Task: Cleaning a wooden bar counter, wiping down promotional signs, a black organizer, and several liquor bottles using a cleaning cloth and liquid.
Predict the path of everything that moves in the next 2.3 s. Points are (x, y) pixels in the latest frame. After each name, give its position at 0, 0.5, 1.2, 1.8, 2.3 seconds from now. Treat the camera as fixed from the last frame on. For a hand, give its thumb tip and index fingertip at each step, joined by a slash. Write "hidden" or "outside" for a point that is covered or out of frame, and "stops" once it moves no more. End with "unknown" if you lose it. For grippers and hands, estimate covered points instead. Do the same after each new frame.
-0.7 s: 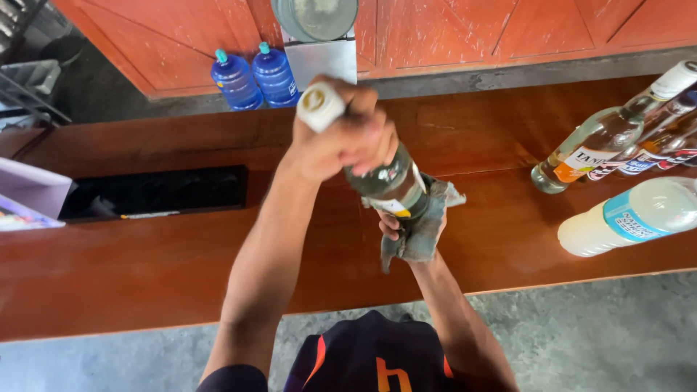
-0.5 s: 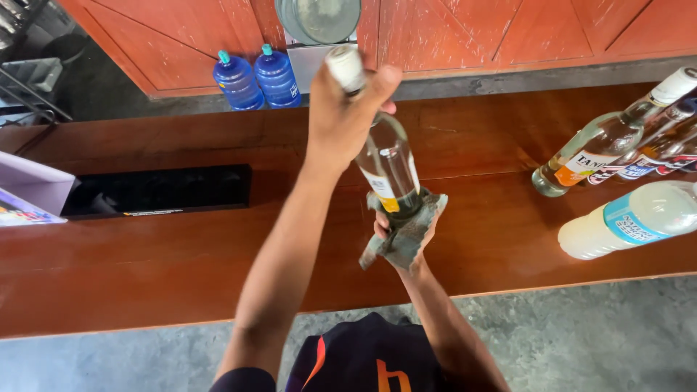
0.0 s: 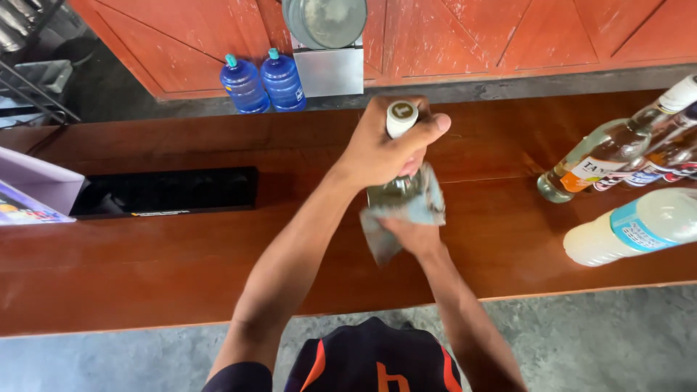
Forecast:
clear glass liquor bottle with white cap: (397, 174) (378, 147) (386, 156) (369, 169) (356, 164)
grey cleaning cloth: (403, 213) (385, 199) (396, 194) (411, 228) (416, 238)
left hand: (445, 122)/(412, 140) (427, 75)/(400, 99) (435, 96)/(406, 120) (372, 113)/(341, 124) (323, 84)/(312, 99)
right hand: (371, 213)/(399, 169) (349, 195)/(373, 164) (361, 184)/(392, 141) (433, 170)/(382, 170) (434, 195)/(382, 180)

